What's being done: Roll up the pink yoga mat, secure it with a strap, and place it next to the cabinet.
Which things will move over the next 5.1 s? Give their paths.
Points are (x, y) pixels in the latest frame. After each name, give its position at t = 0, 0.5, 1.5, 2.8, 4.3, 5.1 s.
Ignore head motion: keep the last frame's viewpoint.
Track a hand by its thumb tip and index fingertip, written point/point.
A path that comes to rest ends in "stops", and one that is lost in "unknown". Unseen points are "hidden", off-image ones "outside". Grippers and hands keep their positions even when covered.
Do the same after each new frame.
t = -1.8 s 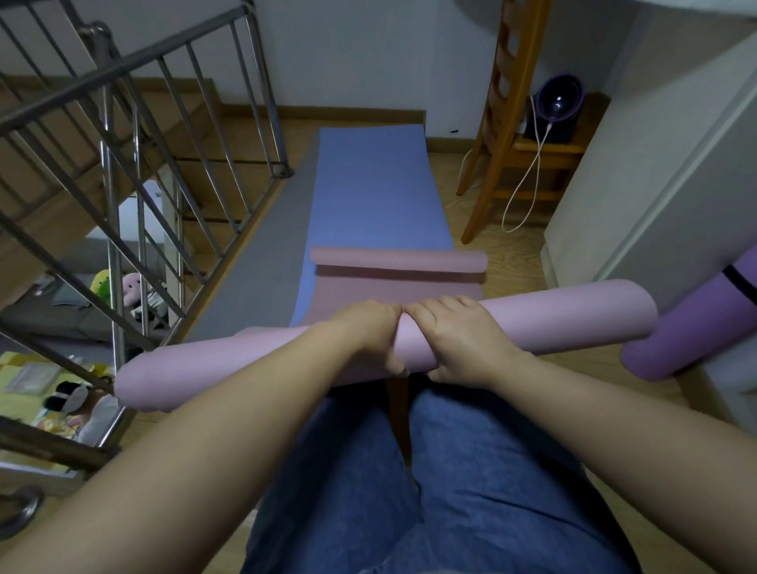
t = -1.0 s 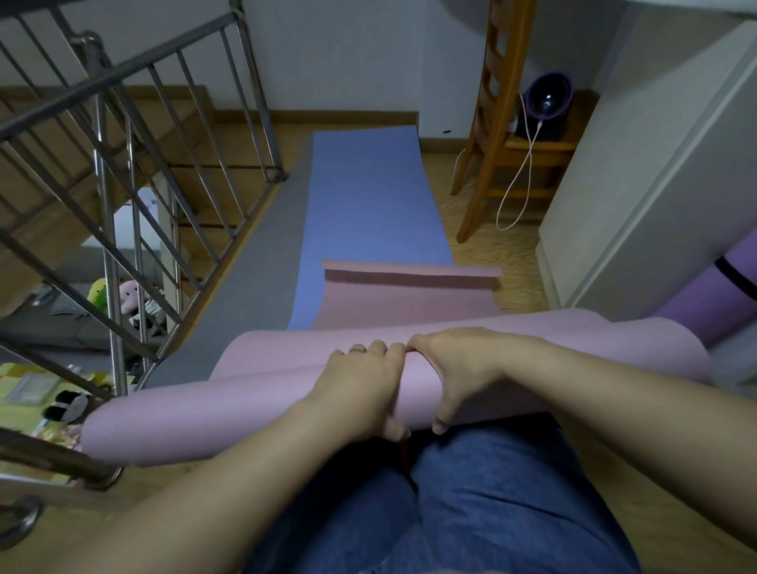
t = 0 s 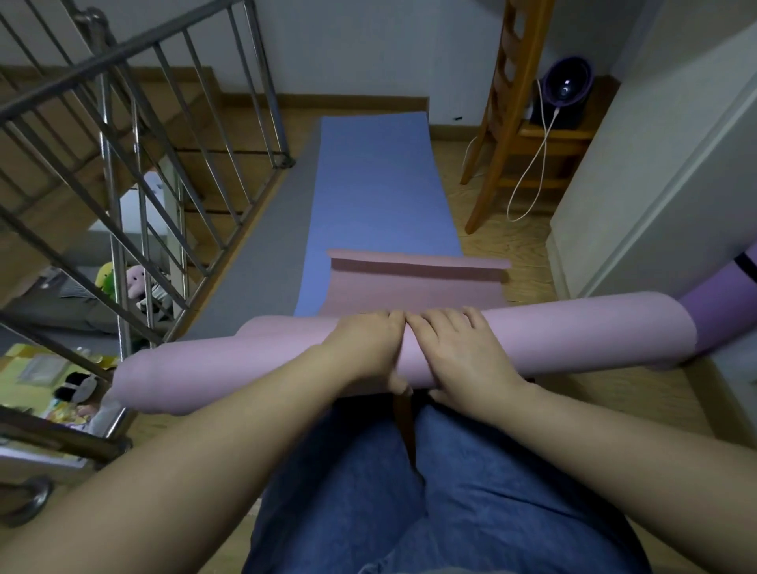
pink yoga mat: (408, 352) (410, 348) (417, 390) (406, 347) (396, 338) (397, 320)
left hand: (408, 381)/(397, 321) (401, 379)/(398, 314) (409, 425)/(403, 346) (393, 389)/(384, 317) (395, 374)/(386, 301) (386, 344)/(384, 273)
right hand: (433, 397)/(417, 320) (440, 398)/(423, 322) (432, 435)/(416, 361) (444, 383)/(415, 316) (415, 385)/(404, 310) (430, 343)/(403, 282)

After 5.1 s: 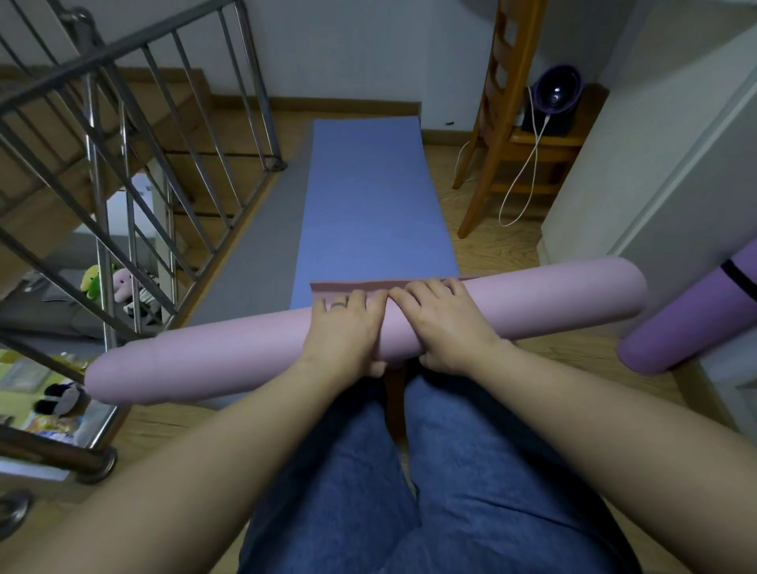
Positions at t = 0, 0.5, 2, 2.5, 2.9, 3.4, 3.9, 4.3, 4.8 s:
pink yoga mat: (390, 329) (414, 384) (409, 354) (415, 410) (419, 382) (410, 368) (408, 358) (426, 405) (423, 386)
left hand: (380, 354)/(377, 281) (402, 422)/(398, 328) (396, 391)/(395, 309) (409, 447)/(404, 360) (411, 417)/(403, 340) (409, 403)/(401, 326) (409, 389)/(398, 307) (427, 442)/(415, 357) (415, 429)/(411, 346)
right hand: (424, 352)/(397, 290) (443, 418)/(404, 334) (433, 394)/(414, 320) (438, 459)/(417, 362) (437, 439)/(407, 338) (426, 409)/(406, 314) (424, 398)/(406, 306) (455, 452)/(420, 346) (442, 432)/(415, 344)

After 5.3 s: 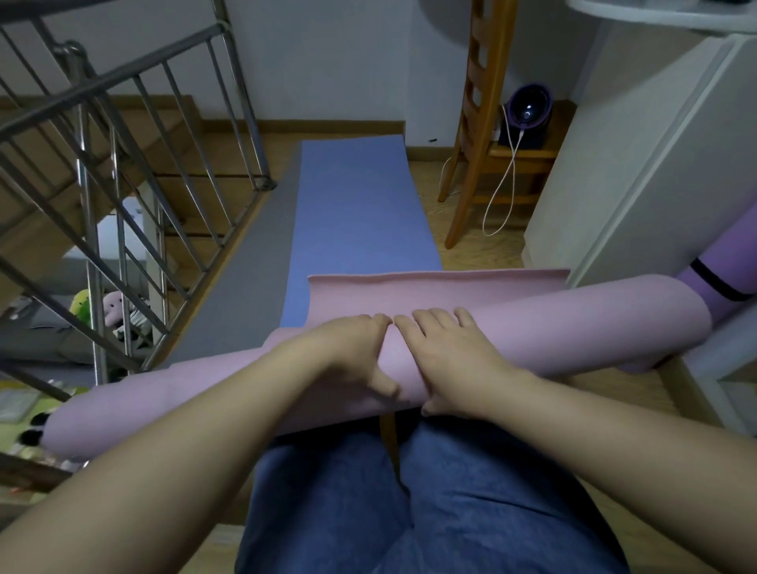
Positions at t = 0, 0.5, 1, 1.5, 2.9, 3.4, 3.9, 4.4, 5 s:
pink yoga mat: (396, 365) (393, 350) (403, 383) (406, 364) (396, 373) (399, 400) (397, 388) (393, 369) (396, 393)
left hand: (400, 392)/(387, 324) (390, 377)/(384, 310) (401, 414)/(391, 343) (406, 399)/(404, 314) (393, 410)/(380, 321) (391, 440)/(384, 358) (386, 415)/(380, 339) (390, 371)/(377, 317) (369, 435)/(381, 335)
right hand: (417, 407)/(398, 316) (437, 396)/(408, 310) (425, 426)/(388, 332) (411, 397)/(413, 321) (425, 424)/(398, 324) (431, 445)/(391, 346) (418, 429)/(399, 339) (401, 381)/(404, 323) (436, 439)/(394, 335)

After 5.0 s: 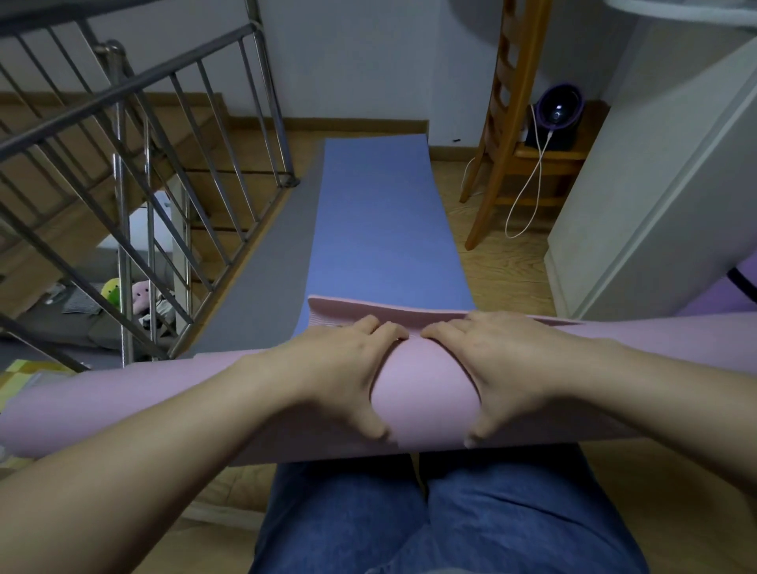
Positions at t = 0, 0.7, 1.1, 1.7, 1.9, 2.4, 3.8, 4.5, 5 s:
pink yoga mat: (420, 391) (419, 373) (419, 358) (427, 325) (428, 323) (466, 283) (528, 227) (524, 235) (534, 225)
left hand: (392, 430)/(406, 332) (393, 377)/(400, 326) (418, 388)/(403, 312) (436, 353)/(414, 291) (435, 346)/(423, 284) (462, 272)/(437, 249) (484, 157)/(491, 226) (499, 71)/(505, 136) (522, 84)/(515, 153)
right hand: (459, 437)/(419, 333) (443, 389)/(429, 323) (433, 385)/(428, 317) (428, 330)/(441, 283) (503, 311)/(546, 299) (521, 245)/(506, 268) (609, 184)/(555, 220) (637, 117)/(587, 161) outside/(573, 112)

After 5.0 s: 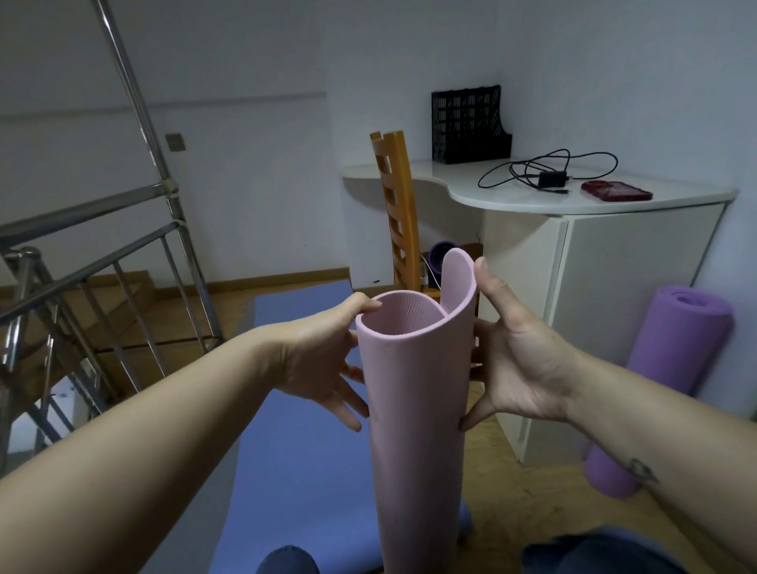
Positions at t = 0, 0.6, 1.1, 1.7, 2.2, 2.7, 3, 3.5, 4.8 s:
pink yoga mat: (418, 432) (412, 466) (409, 490) (419, 502) (418, 499) (426, 518) (425, 534) (443, 496) (679, 323)
left hand: (378, 308)/(393, 351) (383, 392)/(408, 415) (390, 462)/(398, 476) (421, 452)/(413, 446) (403, 474)/(401, 461) (408, 521)/(412, 491) (404, 514)/(419, 497) (445, 472)/(450, 441) (752, 248)/(721, 207)
right hand: (478, 270)/(423, 324) (431, 356)/(411, 373) (420, 414)/(403, 436) (435, 431)/(414, 447) (432, 428)/(416, 450) (423, 439)/(459, 470) (452, 482)/(460, 500) (469, 476)/(442, 456) (749, 247)/(722, 188)

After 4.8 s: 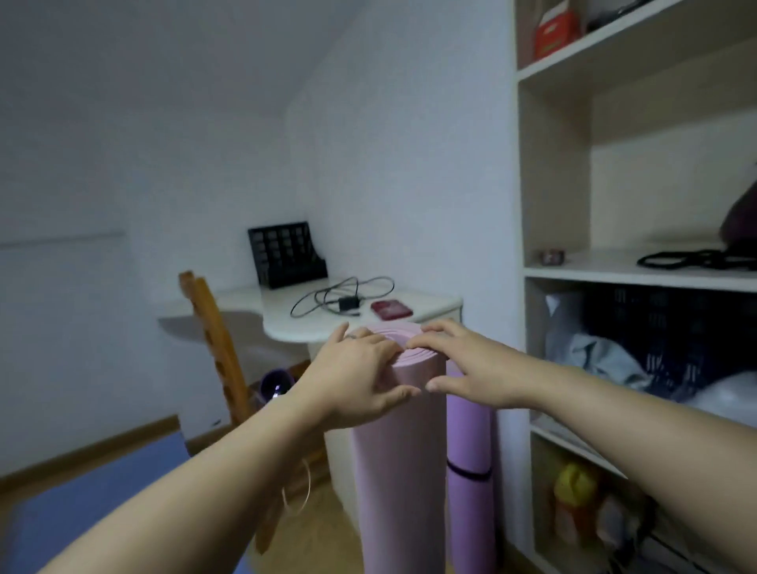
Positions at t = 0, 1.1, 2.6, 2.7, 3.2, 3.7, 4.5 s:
pink yoga mat: (400, 456) (524, 305) outside outside outside outside outside
black elastic strap: (666, 259) (625, 259) outside outside outside outside outside
left hand: (420, 386)/(405, 351) (534, 243)/(506, 244) outside outside outside outside outside
right hand: (422, 383)/(400, 340) (625, 272)/(617, 259) outside outside outside outside outside

